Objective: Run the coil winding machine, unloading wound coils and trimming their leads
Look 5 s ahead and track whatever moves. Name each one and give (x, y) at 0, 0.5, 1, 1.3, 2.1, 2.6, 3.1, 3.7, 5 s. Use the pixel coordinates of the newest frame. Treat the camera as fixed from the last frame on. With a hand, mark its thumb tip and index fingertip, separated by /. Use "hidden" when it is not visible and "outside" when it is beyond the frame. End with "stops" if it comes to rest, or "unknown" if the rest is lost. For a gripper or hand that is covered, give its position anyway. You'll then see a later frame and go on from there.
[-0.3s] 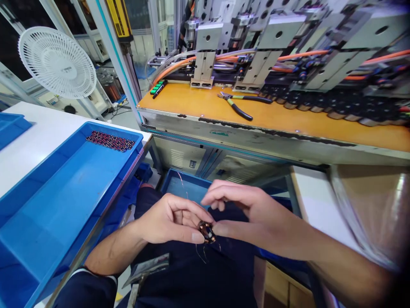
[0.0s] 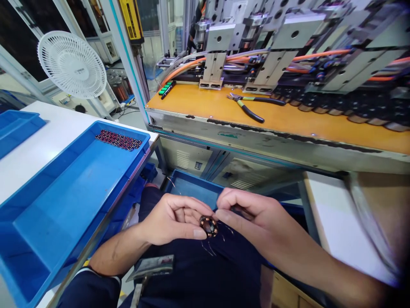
copper-wound stator coil: (209, 226) (210, 230) (209, 231) (208, 230) (207, 234) (212, 226) (215, 218) (226, 226) (230, 220)
left hand: (206, 243)/(211, 215) (209, 247)/(215, 219) (210, 256)/(216, 220) (210, 255)/(216, 224) (206, 252)/(216, 229) (212, 249)/(218, 208) (210, 238)/(211, 220) (222, 230)/(224, 221) (220, 215)/(229, 217)
right hand: (214, 209)/(223, 224) (219, 224)/(224, 240) (218, 231)/(227, 248) (220, 239)/(227, 253) (228, 243)/(218, 242) (230, 228)/(226, 234) (231, 224)/(226, 228) (245, 230)/(239, 235) (248, 221)/(244, 224)

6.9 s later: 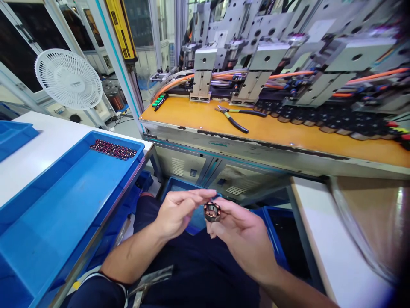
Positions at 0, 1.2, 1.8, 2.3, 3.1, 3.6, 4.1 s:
copper-wound stator coil: (212, 211) (200, 210) (197, 205) (177, 192) (188, 202) (189, 206) (188, 208)
green and black cutting pliers: (233, 115) (233, 115) (233, 115) (234, 131) (213, 232) (214, 233) (229, 247)
left hand: (197, 199)/(201, 198) (205, 220)/(212, 209) (198, 218)/(206, 214) (180, 199)/(184, 194) (189, 209)/(194, 202) (190, 213)/(195, 206) (188, 220)/(180, 197)
right hand: (209, 219)/(207, 208) (260, 222)/(250, 210) (230, 138)/(231, 136) (227, 146)/(235, 135) (212, 250)/(207, 216) (212, 247)/(204, 217) (239, 280)/(220, 233)

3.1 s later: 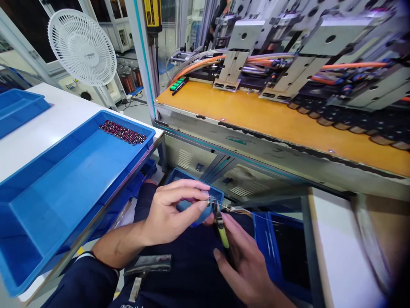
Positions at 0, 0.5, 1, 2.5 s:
copper-wound stator coil: (204, 198) (206, 202) (205, 205) (187, 190)
green and black cutting pliers: (222, 231) (224, 233) (240, 250) (236, 226)
left hand: (205, 206)/(212, 200) (205, 210)/(213, 204) (201, 217)/(199, 193) (190, 203)/(184, 181)
right hand: (218, 248)/(218, 214) (219, 245)/(216, 215) (246, 284)/(234, 235) (233, 250)/(222, 214)

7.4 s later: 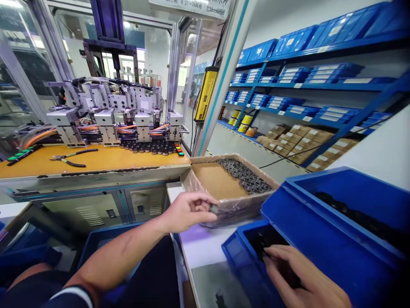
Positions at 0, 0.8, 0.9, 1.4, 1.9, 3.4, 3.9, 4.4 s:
grey metal stator core: (214, 209) (192, 266) (190, 263) (188, 263) (187, 272) (173, 244) (159, 241) (176, 247)
black plastic end cap: (263, 252) (196, 270) (194, 266) (194, 269) (192, 279) (170, 243) (156, 240) (172, 245)
left hand: (221, 218)/(220, 204) (196, 299)/(198, 258) (194, 294)/(195, 255) (193, 286)/(195, 254) (191, 303)/(195, 261) (182, 261)/(178, 236) (163, 258)/(167, 237) (182, 272)/(185, 242)
right hand: (269, 260)/(266, 253) (205, 269)/(195, 261) (202, 274)/(194, 260) (204, 274)/(197, 263) (199, 288)/(197, 276) unknown

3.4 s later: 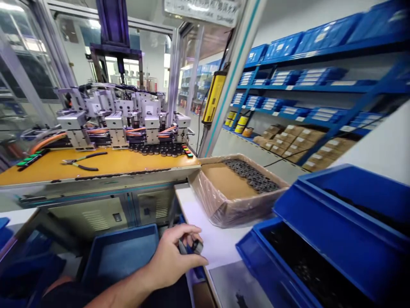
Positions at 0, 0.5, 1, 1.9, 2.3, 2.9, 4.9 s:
grey metal stator core: (198, 247) (186, 245) (206, 251) (223, 272) (234, 276) (235, 276) hidden
black plastic end cap: (194, 246) (183, 244) (201, 248) hidden hidden hidden hidden
black plastic end cap: hidden hidden (244, 258) (230, 278) (235, 269) (235, 270) hidden
left hand: (209, 264)/(202, 239) (195, 262)/(191, 240) (218, 276)/(213, 244) (236, 305)/(231, 263) (239, 302)/(240, 266) (232, 280)/(232, 257) (262, 197)/(259, 192)

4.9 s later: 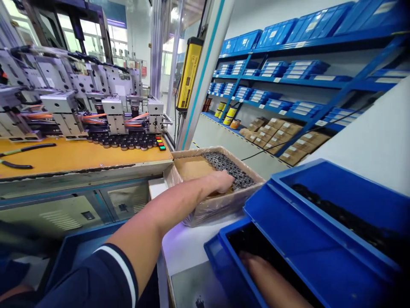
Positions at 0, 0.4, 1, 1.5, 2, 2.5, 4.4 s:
grey metal stator core: hidden (219, 184) (149, 291) outside outside outside (143, 282)
black plastic end cap: hidden hidden outside outside outside outside (138, 281)
left hand: (233, 191)/(231, 186) (223, 194)/(223, 184) outside/(158, 282) outside/(175, 296) outside/(177, 301) outside/(177, 303) outside/(161, 275)
right hand: (247, 274)/(235, 272) (240, 258)/(233, 257) (176, 307)/(167, 307) outside outside outside unknown

